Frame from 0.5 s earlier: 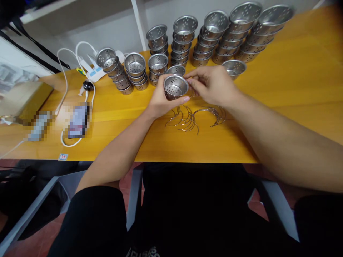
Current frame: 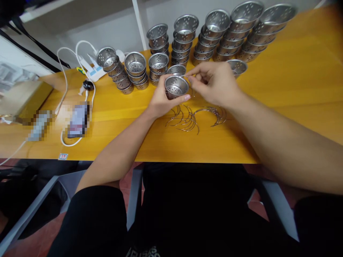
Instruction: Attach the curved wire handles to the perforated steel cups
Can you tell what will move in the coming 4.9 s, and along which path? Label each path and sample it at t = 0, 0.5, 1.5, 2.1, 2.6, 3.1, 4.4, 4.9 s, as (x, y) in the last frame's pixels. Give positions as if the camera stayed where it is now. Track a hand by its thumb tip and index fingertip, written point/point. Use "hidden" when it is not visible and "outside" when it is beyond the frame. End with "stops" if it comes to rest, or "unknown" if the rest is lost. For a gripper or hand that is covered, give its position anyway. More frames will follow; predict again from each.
perforated steel cup: (176, 88) (179, 89) (178, 89) (174, 85) (175, 86) (194, 58) (181, 74) (179, 67)
curved wire handle: (188, 80) (186, 81) (183, 87) hidden hidden hidden hidden hidden
left hand: (187, 97)/(175, 73) (190, 102)/(178, 74) (189, 96)/(182, 76) (187, 93)/(175, 69) (187, 93)/(176, 68) (179, 97)/(175, 78) (177, 98)/(177, 88) (178, 101)/(178, 86)
right hand: (180, 81)/(185, 83) (175, 85)/(183, 82) (176, 96)/(188, 89) (178, 92)/(185, 89) (180, 100)/(176, 93) (194, 70)/(195, 67) (180, 83)/(180, 67) (178, 87)/(181, 64)

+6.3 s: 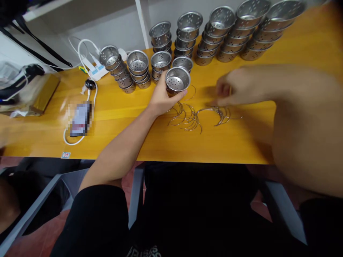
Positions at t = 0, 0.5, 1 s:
bunch of curved wire handles: (215, 112) (214, 112) (207, 109)
right hand: (196, 91)/(194, 81) (212, 111)/(217, 111) (200, 105)/(201, 105)

